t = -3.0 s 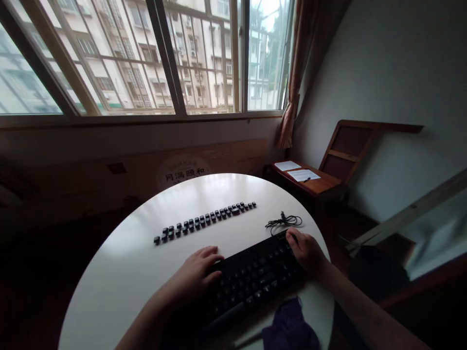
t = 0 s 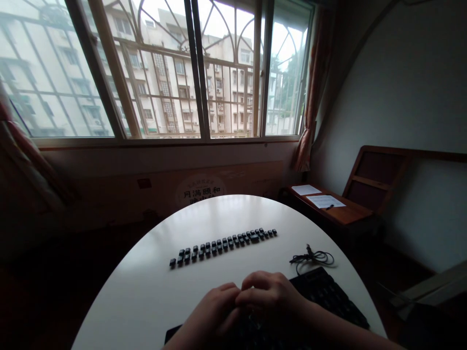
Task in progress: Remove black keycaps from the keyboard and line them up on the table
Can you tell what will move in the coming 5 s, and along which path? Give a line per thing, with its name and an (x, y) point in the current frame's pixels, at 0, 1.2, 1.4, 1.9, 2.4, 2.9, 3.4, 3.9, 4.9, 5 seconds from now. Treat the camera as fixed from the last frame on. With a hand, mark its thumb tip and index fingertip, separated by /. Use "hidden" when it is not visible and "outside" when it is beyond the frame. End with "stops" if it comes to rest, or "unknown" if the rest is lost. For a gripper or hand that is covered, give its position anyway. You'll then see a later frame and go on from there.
metal keycap puller: hidden hidden hidden hidden hidden (342, 260) (331, 267) (333, 271) (353, 273) (353, 272)
left hand: (248, 308)/(250, 317) (230, 290)/(232, 286) (231, 290)/(233, 286) (234, 295)/(235, 288) (235, 301)/(239, 293) (236, 305)/(240, 297) (239, 302)/(244, 299) (240, 304)/(244, 302) (236, 310)/(247, 306) (235, 311)/(247, 307)
right hand: (245, 308)/(237, 305) (281, 234)/(278, 232) (281, 234)/(277, 230) (330, 223)/(318, 243) unknown

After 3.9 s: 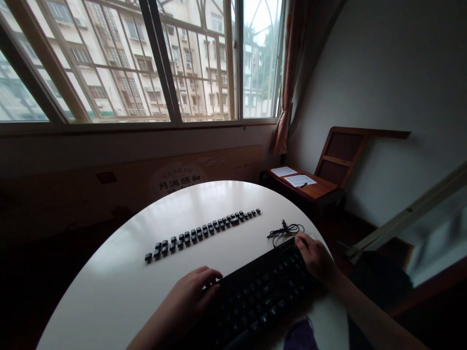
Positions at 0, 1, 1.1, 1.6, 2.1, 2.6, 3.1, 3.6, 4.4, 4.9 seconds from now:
metal keycap puller: (302, 241) (318, 240) (317, 240) (308, 243) (321, 236) (294, 260) (248, 304) (266, 288) hidden hidden
black keycap: hidden hidden hidden hidden hidden (267, 250) (225, 288) hidden hidden (258, 218)
left hand: (218, 287)/(224, 283) (215, 292)/(226, 287) (214, 293)/(226, 288) (212, 295)/(226, 289) (212, 295)/(225, 290) (221, 291)/(228, 282) (225, 301)/(223, 300) (223, 294)/(221, 301) (236, 317)/(238, 316) (221, 295)/(225, 294)
right hand: (297, 239)/(296, 247) (309, 236)/(306, 244) (308, 236)/(305, 244) (300, 240)/(300, 249) (312, 233)/(309, 241) (285, 261)/(279, 264) (244, 327)/(242, 316) (256, 292)/(251, 292) (236, 316)/(227, 308) (260, 224)/(256, 221)

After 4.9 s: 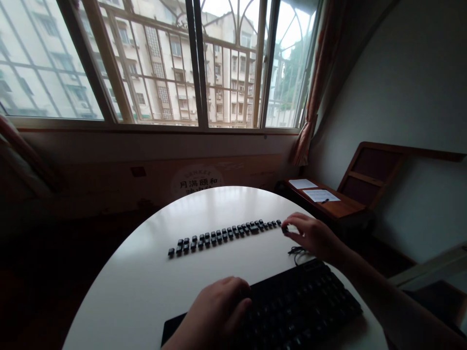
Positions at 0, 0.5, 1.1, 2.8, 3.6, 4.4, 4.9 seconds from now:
metal keycap puller: hidden hidden hidden hidden (351, 262) (364, 261) (355, 289)
black keycap: hidden hidden hidden hidden hidden (334, 258) (322, 262)
left hand: (246, 304)/(250, 304) (238, 313)/(242, 314) (240, 317)/(245, 318) (255, 322)/(261, 294) (255, 322)/(261, 294) (255, 322)/(261, 291) (253, 316)/(260, 285)
right hand: (288, 234)/(283, 231) (285, 225)/(283, 223) (284, 215)/(282, 215) unknown

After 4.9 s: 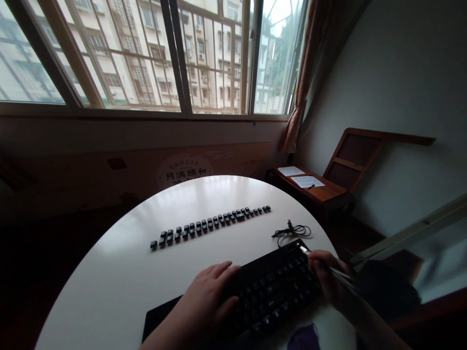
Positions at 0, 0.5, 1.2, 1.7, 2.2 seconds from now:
metal keycap puller: (327, 266) (250, 316) hidden hidden hidden
black keycap: (299, 244) hidden hidden hidden (276, 206)
left hand: (233, 299)/(241, 271) (248, 313)/(237, 313) (241, 303)/(231, 313) (244, 325)/(238, 325) (205, 263)/(205, 278)
right hand: (315, 260)/(310, 257) (261, 344)/(258, 339) (271, 338)/(263, 335) (239, 330)/(240, 322) (274, 208)/(274, 207)

